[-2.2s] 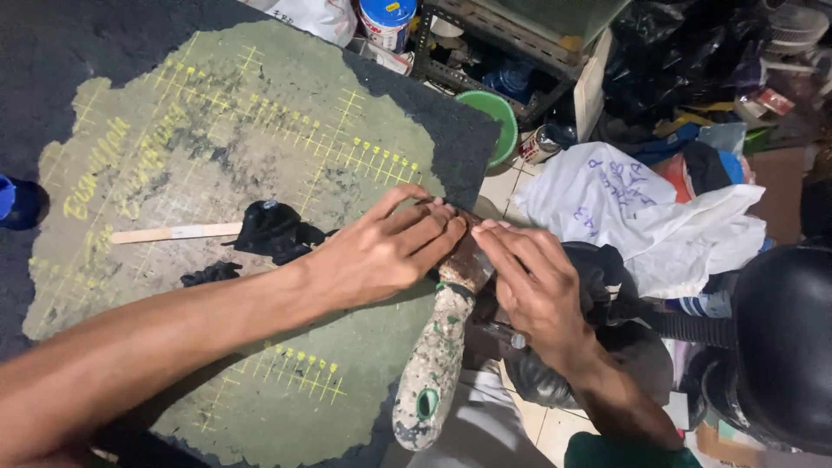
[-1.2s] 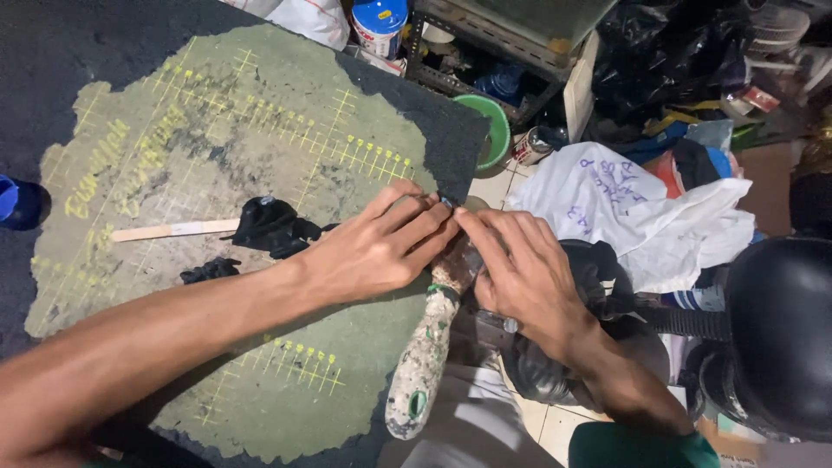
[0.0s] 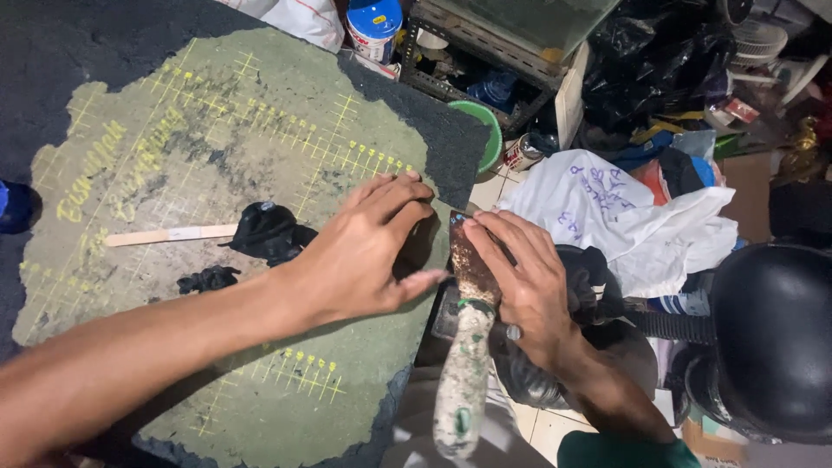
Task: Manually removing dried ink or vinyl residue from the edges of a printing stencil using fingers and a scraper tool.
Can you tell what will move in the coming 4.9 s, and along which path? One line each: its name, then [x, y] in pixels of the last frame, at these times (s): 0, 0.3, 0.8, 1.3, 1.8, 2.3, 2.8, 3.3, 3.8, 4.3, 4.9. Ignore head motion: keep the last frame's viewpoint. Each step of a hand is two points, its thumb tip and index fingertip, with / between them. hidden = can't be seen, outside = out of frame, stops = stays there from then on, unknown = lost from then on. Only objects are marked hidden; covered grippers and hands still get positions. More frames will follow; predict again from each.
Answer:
paint-crusted scraper with rusty blade: [473, 325] [484, 325] [496, 322] [496, 317] [528, 316] [646, 214] [606, 243] [453, 320] [426, 317] [416, 316] [412, 312]
left hand: [441, 272]/[428, 217] [449, 300]/[433, 206] [445, 322]/[437, 207] [445, 316]/[438, 207] [448, 312]/[441, 210] [459, 280]/[454, 185] [429, 228]/[444, 202] [406, 235]/[419, 194] [424, 264]/[436, 245] [396, 254]/[429, 249] [395, 251]/[429, 251]
right hand: [479, 311]/[466, 221] [473, 271]/[469, 223] [485, 257]/[468, 221] [473, 263]/[473, 216] [491, 250]/[492, 223] [530, 210]/[532, 200] [497, 209]/[498, 185] [468, 250]/[449, 230] [495, 251]/[441, 223] [478, 246]/[447, 225] [481, 254]/[447, 227]

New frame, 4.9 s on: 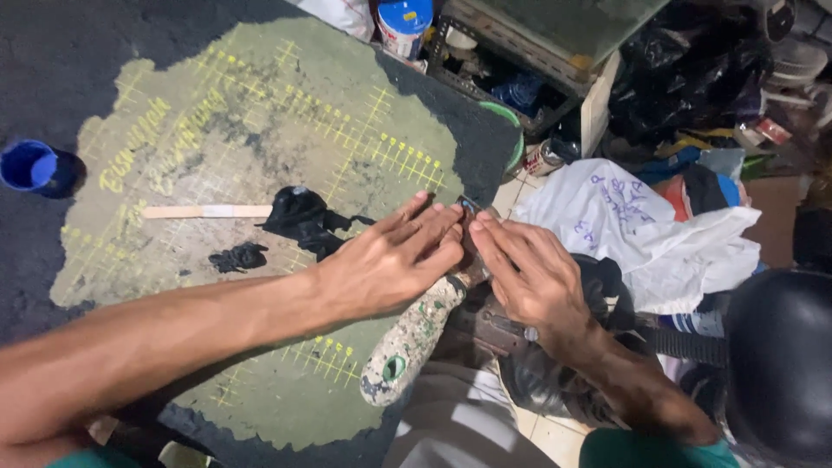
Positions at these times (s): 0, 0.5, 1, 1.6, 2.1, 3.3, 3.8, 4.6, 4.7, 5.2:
paint-crusted scraper with rusty blade: [432, 307] [430, 304] [432, 292] [430, 289] [431, 289] [428, 281] [430, 276] [429, 270] [426, 266] [423, 261]
left hand: [418, 246]/[452, 248] [448, 245]/[453, 242] [449, 233]/[453, 241] [445, 232]/[451, 235] [444, 220]/[454, 229] [448, 223]/[452, 223] [444, 220]/[451, 222] [437, 215]/[446, 215] [435, 211]/[445, 212] [435, 205]/[441, 205]
right hand: [505, 255]/[473, 226] [489, 250]/[468, 223] [486, 249]/[466, 223] [482, 243]/[469, 215] [487, 246]/[472, 212] [486, 245]/[470, 209] [486, 242]/[466, 208] [480, 238]/[464, 207] [481, 235]/[467, 203] [475, 230]/[462, 200]

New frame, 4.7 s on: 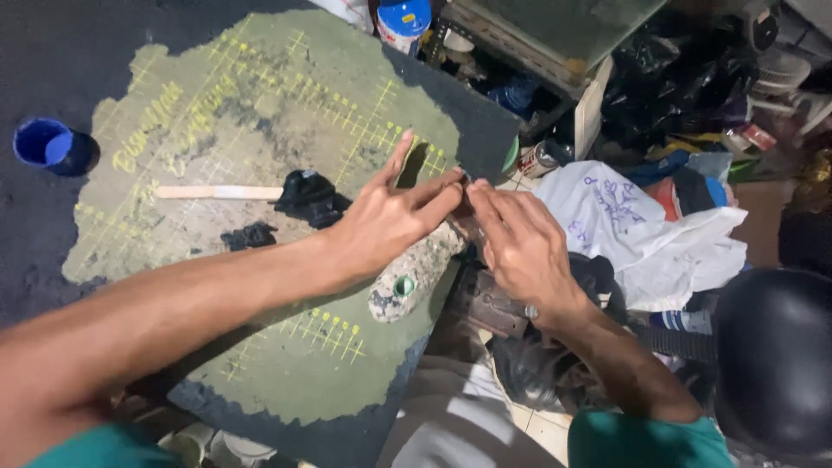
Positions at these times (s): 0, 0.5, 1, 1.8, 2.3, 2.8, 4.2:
paint-crusted scraper with rusty blade: [432, 250] [434, 242] [425, 241] [445, 277] [279, 61] [216, 104] [154, 139]
left hand: [441, 196]/[451, 196] [441, 190]/[447, 190] [444, 180]/[445, 184] [435, 196]/[460, 197] [287, 46]/[301, 26] [153, 45]/[223, 41] [426, 158]/[454, 134]
right hand: [485, 218]/[471, 189] [480, 214]/[467, 185] [476, 214]/[463, 182] [472, 252]/[517, 162] [466, 180]/[475, 174] [475, 166]/[486, 181] [498, 157]/[475, 167]

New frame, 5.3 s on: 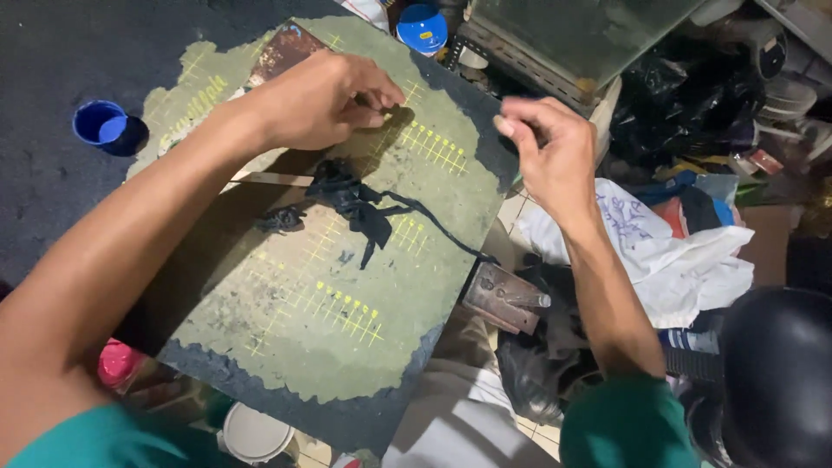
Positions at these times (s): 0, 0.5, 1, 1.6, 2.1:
paint-crusted scraper with rusty blade: [266, 72] [266, 72] [266, 72] [221, 118] [229, 117]
small clump of black residue: [282, 220] [282, 220] [282, 220] [267, 231] hidden
left hand: [375, 119]/[398, 100] [336, 68]/[353, 54] [268, 161]/[277, 156] [221, 119]/[207, 91] [236, 152]/[209, 113]
right hand: [505, 117]/[499, 110] [452, 56]/[487, 107] [397, 137]/[394, 127] [260, 265]/[271, 206] [265, 152]/[290, 154]

